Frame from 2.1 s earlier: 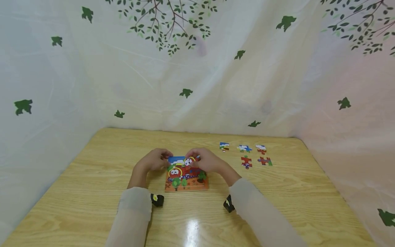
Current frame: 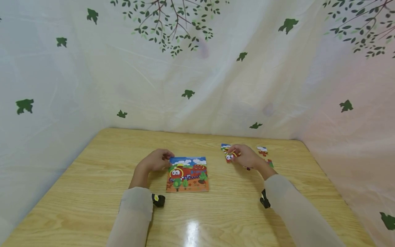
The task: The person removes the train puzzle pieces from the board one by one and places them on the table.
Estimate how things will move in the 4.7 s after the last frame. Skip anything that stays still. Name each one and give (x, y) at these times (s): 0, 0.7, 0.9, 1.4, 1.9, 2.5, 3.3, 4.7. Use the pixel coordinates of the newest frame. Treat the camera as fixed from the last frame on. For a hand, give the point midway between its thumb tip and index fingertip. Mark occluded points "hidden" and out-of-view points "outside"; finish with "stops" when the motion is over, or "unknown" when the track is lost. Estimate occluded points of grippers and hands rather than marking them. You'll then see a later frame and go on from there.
left hand: (173, 160) (173, 160) (173, 160) (173, 160) (173, 160) (175, 160) (187, 170) (189, 175)
right hand: (231, 156) (228, 160) (228, 160) (228, 161) (224, 161) (209, 173) (203, 177) (200, 179)

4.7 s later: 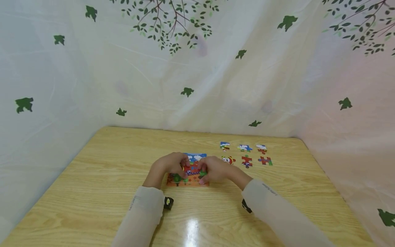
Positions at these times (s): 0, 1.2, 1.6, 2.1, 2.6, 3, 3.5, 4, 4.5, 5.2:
orange corner puzzle piece with tree and rock: (202, 178) (201, 175) (201, 175) (200, 173) (207, 171) (221, 165) (234, 161) (248, 160) (262, 161) (271, 171)
right hand: (199, 176) (200, 174) (199, 174) (201, 170) (209, 165) (220, 161) (234, 156) (249, 155) (263, 155) (272, 164)

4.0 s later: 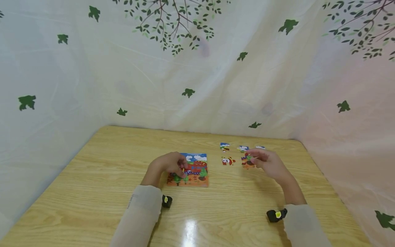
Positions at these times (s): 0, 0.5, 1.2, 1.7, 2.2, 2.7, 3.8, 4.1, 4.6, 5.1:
orange corner puzzle piece with tree and rock: (248, 161) (262, 162) (271, 172) stops
left hand: (187, 173) (186, 172) (186, 173) (187, 173) (186, 169) (178, 170) stops
right hand: (249, 156) (263, 156) (272, 166) (273, 169) (273, 170) (270, 163) (222, 167) (206, 170) (195, 175) (190, 174)

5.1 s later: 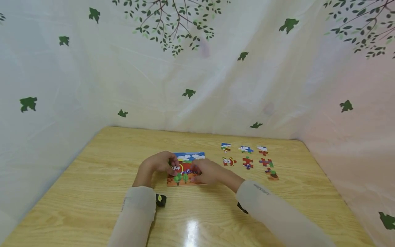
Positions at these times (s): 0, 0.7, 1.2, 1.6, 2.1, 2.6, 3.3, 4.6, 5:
orange edge puzzle piece with small tree and wheels: (188, 178) (188, 176) (188, 176) (189, 175) (195, 171) (208, 168) (234, 171) (250, 175) (250, 177)
right hand: (191, 175) (192, 175) (192, 175) (195, 172) (200, 167) (215, 164) (241, 169) (255, 174) (254, 174)

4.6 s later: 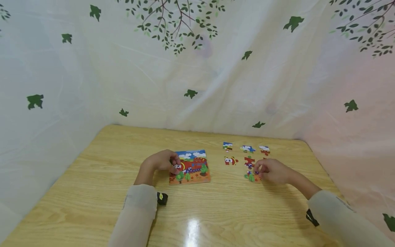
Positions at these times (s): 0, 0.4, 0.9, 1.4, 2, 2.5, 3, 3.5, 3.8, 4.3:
right hand: (257, 174) (256, 174) (256, 176) (246, 167) (222, 163) (203, 166) (187, 171) (183, 174) stops

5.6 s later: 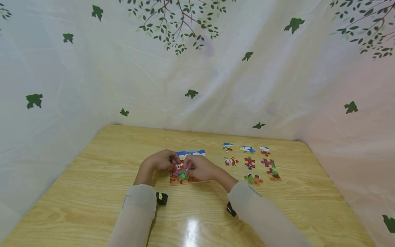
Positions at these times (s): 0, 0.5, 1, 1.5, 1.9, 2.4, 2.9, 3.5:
red and orange corner puzzle piece with round tree: (181, 174) (191, 171) (204, 168) (221, 167) (232, 169) (236, 175) (234, 177) (233, 177)
right hand: (186, 171) (195, 167) (207, 165) (223, 164) (235, 167) (240, 172) (237, 175) (236, 176)

